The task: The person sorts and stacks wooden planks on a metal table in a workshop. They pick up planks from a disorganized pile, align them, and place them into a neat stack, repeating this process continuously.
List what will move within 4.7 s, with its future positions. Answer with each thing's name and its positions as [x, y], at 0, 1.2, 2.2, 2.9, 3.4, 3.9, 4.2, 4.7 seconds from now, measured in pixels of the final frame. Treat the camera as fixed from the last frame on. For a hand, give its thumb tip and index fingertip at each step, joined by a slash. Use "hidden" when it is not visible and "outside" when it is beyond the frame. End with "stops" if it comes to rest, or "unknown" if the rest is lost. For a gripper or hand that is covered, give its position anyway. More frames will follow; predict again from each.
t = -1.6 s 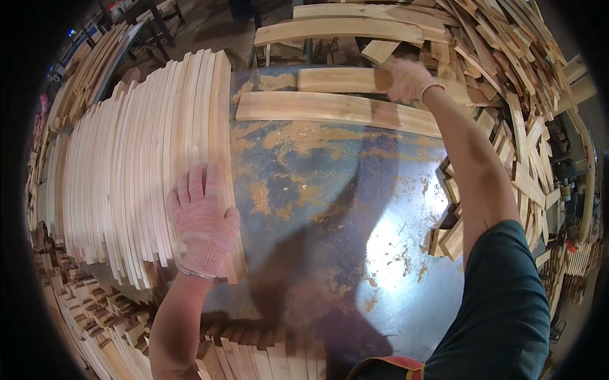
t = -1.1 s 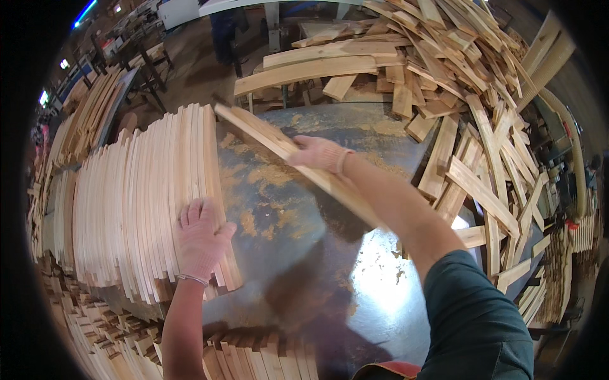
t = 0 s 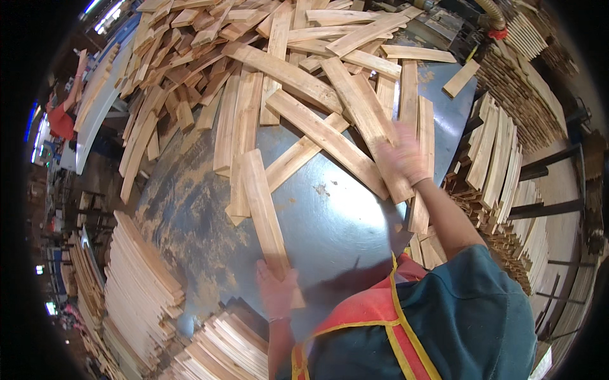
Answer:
curved pale plank: hidden [277, 344] [281, 338] outside outside hidden hidden hidden
bundle of wooden planks: hidden [271, 344] [271, 344] [271, 344] [271, 344] [274, 343] [273, 343] [274, 329]
left hand: [293, 271]/[259, 262] outside outside/[330, 370] outside outside outside outside/[328, 377] [273, 339]/[265, 342]
right hand: [378, 143]/[388, 127] [279, 343]/[276, 332] [289, 337]/[293, 328] [289, 352]/[277, 333] [293, 348]/[284, 328] [294, 355]/[293, 333] [283, 345]/[282, 323] [290, 329]/[291, 303]

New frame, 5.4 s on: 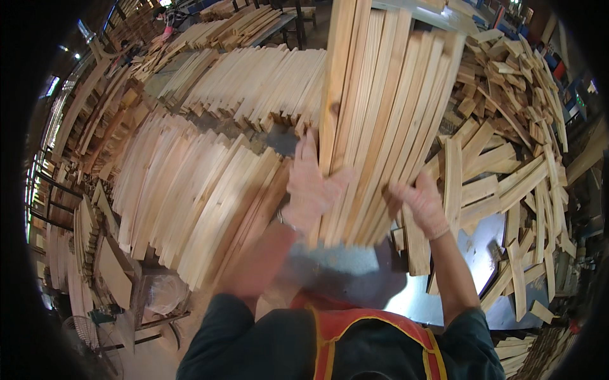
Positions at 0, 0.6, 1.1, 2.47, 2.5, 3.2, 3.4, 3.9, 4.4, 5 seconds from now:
bundle of wooden planks: [381, 128] [309, 95] [309, 95] [316, 92] stops
pale wooden plank: hidden hidden hidden [427, 212] [415, 210] [281, 208] [287, 218] [287, 218] hidden hidden
flat tan plank: hidden hidden hidden [394, 200] [394, 200] [394, 200] [394, 200] [350, 213] [276, 225] hidden
curved wooden plank: hidden hidden hidden [483, 262] [483, 262] [451, 271] [442, 263] [400, 227] [331, 237] [286, 222]
left hand: [352, 171]/[308, 129] [274, 89]/[279, 79] [275, 85]/[278, 69] [357, 250]/[360, 227] [356, 249]/[358, 226] [269, 230]/[264, 209] [328, 238]/[318, 210] [325, 259]/[330, 246] [294, 272]/[281, 242] [274, 249]/[272, 224]
right hand: [393, 184]/[397, 161] [335, 93]/[339, 78] [340, 123]/[347, 131] [397, 248]/[423, 231] [384, 250]/[412, 232] [450, 268]/[468, 265] [430, 269]/[452, 260] [396, 216]/[403, 206] [335, 222]/[341, 214] [458, 256]/[473, 250]

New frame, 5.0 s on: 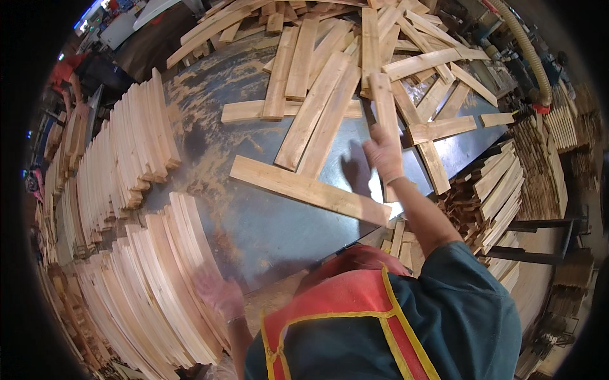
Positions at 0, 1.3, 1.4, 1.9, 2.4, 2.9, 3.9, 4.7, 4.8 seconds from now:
long tan plank: [309, 190] [250, 235] [243, 240] [210, 266] hidden hidden hidden hidden hidden
pale wooden plank: [386, 135] [257, 231] [250, 237] [219, 264] [212, 256] hidden hidden hidden hidden
short wooden plank: hidden [350, 174] [350, 174] [316, 194] hidden hidden hidden hidden hidden
long pale plank: [312, 109] [312, 109] [312, 109] [312, 109] [287, 131] [239, 188] [214, 253] hidden hidden
knotted tan plank: hidden hidden hidden [346, 112] [355, 115] [293, 177] [228, 250] hidden hidden
long wooden plank: [330, 122] [330, 122] [330, 122] [330, 122] [330, 122] [330, 122] [314, 154] [285, 196] [276, 208]
tan wooden plank: hidden hidden hidden hidden hidden [338, 68] [342, 75] [302, 194] [293, 206]
left hand: [226, 277]/[205, 263] [272, 240]/[251, 242] [261, 248]/[247, 253] [248, 239]/[221, 223] [275, 162]/[252, 155] [264, 259]/[265, 262] [327, 223]/[297, 198] [322, 272]/[322, 256] [323, 281]/[319, 266]
right hand: [364, 143]/[374, 126] [278, 260]/[271, 246] [287, 246]/[281, 227] [344, 221]/[345, 187] [342, 116]/[359, 97] [293, 197]/[293, 178] [346, 101]/[355, 98] [315, 233]/[307, 224] [301, 221]/[300, 202]

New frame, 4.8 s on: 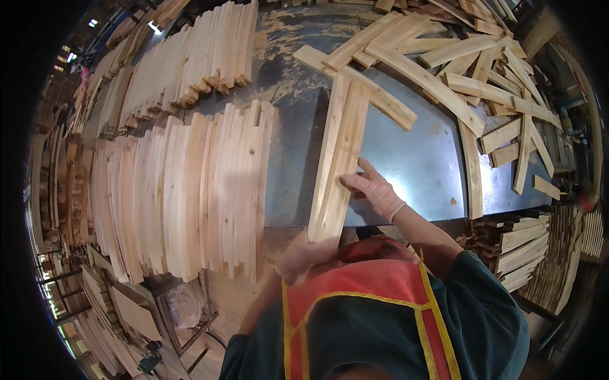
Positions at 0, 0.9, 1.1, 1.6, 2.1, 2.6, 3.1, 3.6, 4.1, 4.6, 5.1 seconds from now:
long wooden plank: [327, 157] [257, 183] [257, 183] hidden hidden hidden hidden hidden hidden hidden hidden
tan wooden plank: [344, 161] [270, 184] [270, 184] hidden hidden hidden hidden hidden hidden hidden hidden
curved pale plank: [428, 85] [428, 85] [429, 79] [318, 141] [276, 155] [264, 182] hidden hidden hidden hidden hidden
long yellowish plank: [357, 85] [357, 85] [357, 85] [357, 85] [329, 146] [297, 178] [292, 184] hidden hidden hidden hidden
long tan plank: hidden [474, 139] [474, 139] [474, 139] [474, 139] [474, 139] [415, 169] [341, 177] [291, 184] hidden hidden
curved wooden plank: hidden hidden hidden [440, 89] [440, 89] [440, 89] [435, 88] [428, 137] [302, 183] [304, 183] hidden
brownish wooden plank: hidden hidden hidden hidden [476, 176] [476, 176] [476, 176] [476, 176] [476, 176] [423, 161] [415, 158]
curved yellowish plank: hidden hidden hidden hidden hidden hidden hidden hidden [490, 125] [490, 125] [467, 144]
left hand: [337, 245]/[339, 230] [316, 232]/[294, 202] [348, 214]/[329, 180] [334, 158]/[332, 150] [279, 180]/[287, 167] [288, 211]/[272, 190] [380, 202]/[378, 167] [324, 240]/[322, 234] [299, 220]/[287, 197] [390, 213]/[368, 180] [390, 216]/[383, 185]
right hand: [345, 179]/[349, 164] [361, 106]/[365, 96] [432, 98]/[437, 81] [345, 123]/[345, 108] [346, 190]/[349, 166] [363, 195]/[359, 175] [432, 114]/[436, 92] [424, 146]/[419, 129] [322, 195]/[322, 181] [416, 165]/[421, 155] [460, 144]/[462, 140]

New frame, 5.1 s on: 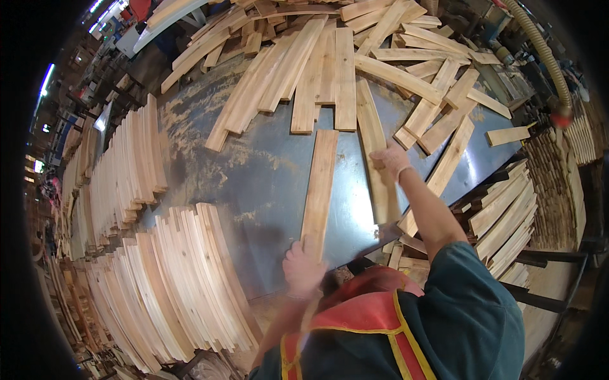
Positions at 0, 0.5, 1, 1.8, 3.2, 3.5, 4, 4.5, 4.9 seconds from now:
brownish wooden plank: [318, 201] [236, 257] [229, 261] hidden hidden hidden hidden hidden hidden
curved yellowish plank: [377, 152] [249, 254] [238, 263] hidden hidden hidden hidden hidden hidden
knotted tan plank: [443, 171] [443, 171] [441, 178] [367, 208] [236, 272] hidden hidden hidden hidden
wide plank with dark knots: hidden hidden hidden hidden [376, 144] [356, 172] [301, 202] [222, 235] [321, 181]
tan wooden plank: hidden hidden hidden hidden [357, 115] [357, 115] [350, 122] [261, 246] [248, 258]
left hand: [323, 263]/[303, 237] [265, 307]/[250, 293] [274, 296]/[251, 276] [336, 277]/[321, 246] [272, 292]/[245, 277] [339, 254]/[332, 236] [310, 262]/[314, 250] [248, 292]/[245, 277] [304, 262]/[298, 241]
right hand: [372, 154]/[375, 147] [261, 284]/[264, 272] [415, 183]/[432, 172] [409, 118]/[431, 109] [380, 174]/[389, 145] [368, 193]/[360, 186] [352, 111]/[346, 119] [281, 285]/[283, 264] [314, 234]/[305, 216]

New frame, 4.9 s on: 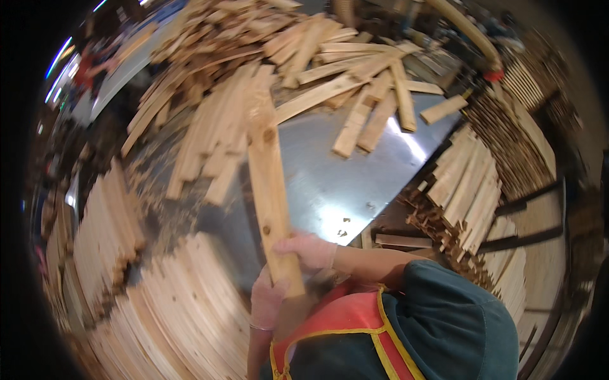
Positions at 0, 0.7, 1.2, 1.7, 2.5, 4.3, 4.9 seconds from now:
wide plank with dark knots: [272, 199] [461, 197] hidden hidden hidden hidden hidden
long pale plank: [233, 157] [257, 137] [273, 187] [226, 308] hidden hidden hidden
yellowish wooden plank: hidden [323, 106] [311, 150] [286, 251] [249, 296] hidden hidden
yellowish wooden plank: hidden hidden [291, 143] [291, 143] [293, 195] hidden hidden
bundle of wooden planks: hidden hidden hidden hidden hidden [257, 293] [255, 274]
left hand: [279, 276]/[269, 259] [243, 200]/[218, 195] [306, 252]/[305, 243] [284, 334]/[257, 335] [298, 282]/[270, 267] [265, 357]/[268, 357] [245, 280]/[232, 292]
right hand: [279, 246]/[268, 234] [461, 177]/[470, 171] [316, 123]/[313, 128] [269, 248]/[270, 243] [284, 192]/[267, 184] [227, 207]/[243, 210] [251, 257]/[249, 240]

